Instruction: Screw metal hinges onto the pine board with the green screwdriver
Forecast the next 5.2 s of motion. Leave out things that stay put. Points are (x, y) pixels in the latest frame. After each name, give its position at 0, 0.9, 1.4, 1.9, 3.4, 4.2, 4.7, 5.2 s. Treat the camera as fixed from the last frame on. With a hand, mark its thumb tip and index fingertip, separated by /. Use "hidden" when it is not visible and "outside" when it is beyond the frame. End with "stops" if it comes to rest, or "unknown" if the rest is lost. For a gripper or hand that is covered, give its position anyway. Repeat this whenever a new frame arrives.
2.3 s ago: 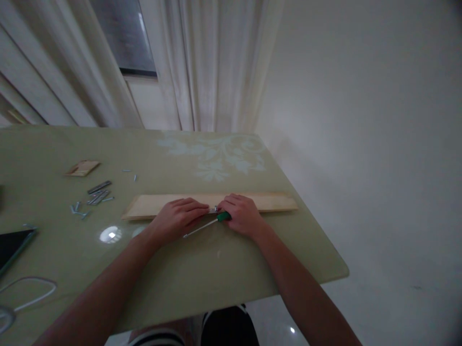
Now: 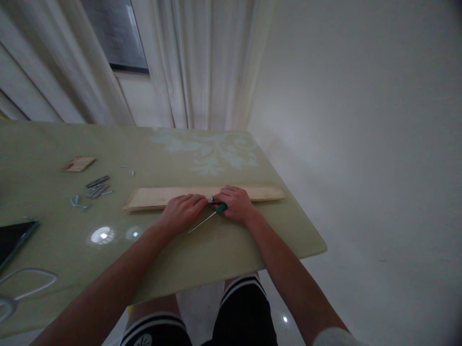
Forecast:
green-handled screwdriver: (216, 212) (215, 210) (214, 218) (215, 218) (242, 180) (240, 181) stops
right hand: (213, 206)/(214, 202) (213, 203)/(217, 204) (212, 205)/(213, 205) (212, 206)/(213, 204) (235, 176)/(239, 185) (234, 179)/(238, 188) stops

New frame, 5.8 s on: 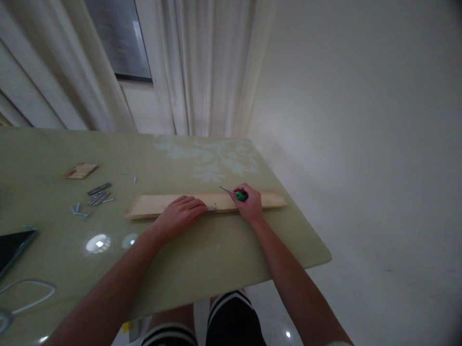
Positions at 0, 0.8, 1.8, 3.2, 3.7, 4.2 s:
green-handled screwdriver: (237, 195) (238, 185) (219, 179) (221, 180) (217, 184) (221, 186)
long pine board: (209, 202) (209, 202) (210, 210) stops
left hand: (202, 212)/(208, 212) (203, 212)/(202, 198) (215, 218)/(216, 214) stops
right hand: (230, 191)/(234, 193) (239, 184)/(241, 185) (208, 163)/(212, 162) (215, 159)/(213, 159) (206, 168)/(206, 169) (213, 170)/(216, 173)

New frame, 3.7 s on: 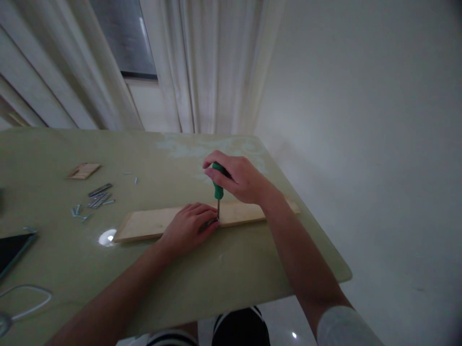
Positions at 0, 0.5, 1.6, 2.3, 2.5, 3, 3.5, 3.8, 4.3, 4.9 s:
right hand: (206, 172)/(206, 173) (215, 174)/(219, 177) (215, 169)/(224, 175) (210, 167)/(225, 174) (210, 172)/(217, 178) (209, 150)/(223, 168) (203, 156)/(216, 176) (220, 145)/(225, 164) (223, 145)/(221, 171) (215, 151)/(221, 170)

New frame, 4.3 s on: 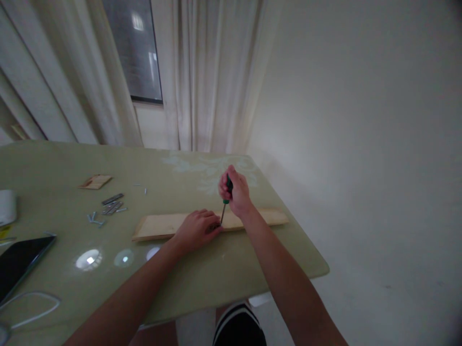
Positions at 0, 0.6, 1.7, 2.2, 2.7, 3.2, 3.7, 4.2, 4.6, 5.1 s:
right hand: (230, 164)/(226, 182) (227, 167)/(227, 181) (235, 168)/(236, 176) (221, 173)/(217, 177) (235, 175)/(229, 179) (229, 176)/(229, 182) (223, 185)/(230, 186) (223, 177)/(220, 184) (235, 169)/(228, 177) (224, 172)/(224, 181)

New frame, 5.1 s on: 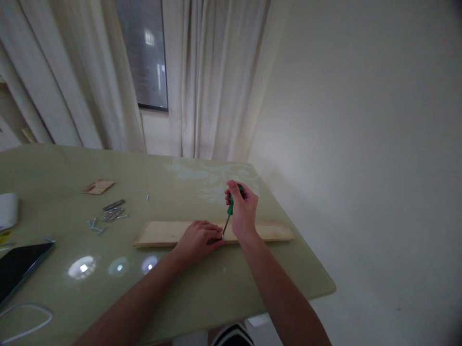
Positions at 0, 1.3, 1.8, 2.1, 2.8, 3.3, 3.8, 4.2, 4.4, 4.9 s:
right hand: (228, 182)/(228, 190) (221, 188)/(226, 195) (230, 176)/(221, 179) (232, 182)/(227, 183) (229, 192)/(228, 191) (229, 198)/(226, 193) (233, 198)/(229, 190) (237, 196)/(231, 194) (226, 202)/(235, 195) (231, 199)/(231, 195)

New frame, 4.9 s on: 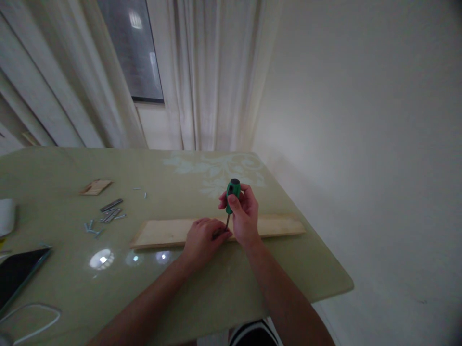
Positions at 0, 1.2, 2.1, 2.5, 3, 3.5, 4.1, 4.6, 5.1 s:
green-handled screwdriver: (231, 203) (220, 208) (242, 197) (232, 195) (228, 196) (226, 200) (231, 204) (226, 205) (221, 207)
left hand: (226, 231)/(224, 236) (223, 235)/(222, 238) (227, 232)/(228, 235) (228, 227)/(234, 229) (229, 226)/(232, 227) (229, 221)/(230, 228) (232, 222)/(232, 231) (230, 233)/(228, 236) (230, 230)/(224, 235)
right hand: (230, 195)/(231, 191) (200, 212)/(204, 207) (236, 189)/(233, 193) (227, 196)/(225, 208) (225, 196)/(220, 191) (211, 189)/(223, 182) (223, 188)/(237, 194) (216, 191)/(220, 194) (220, 205)/(213, 199)

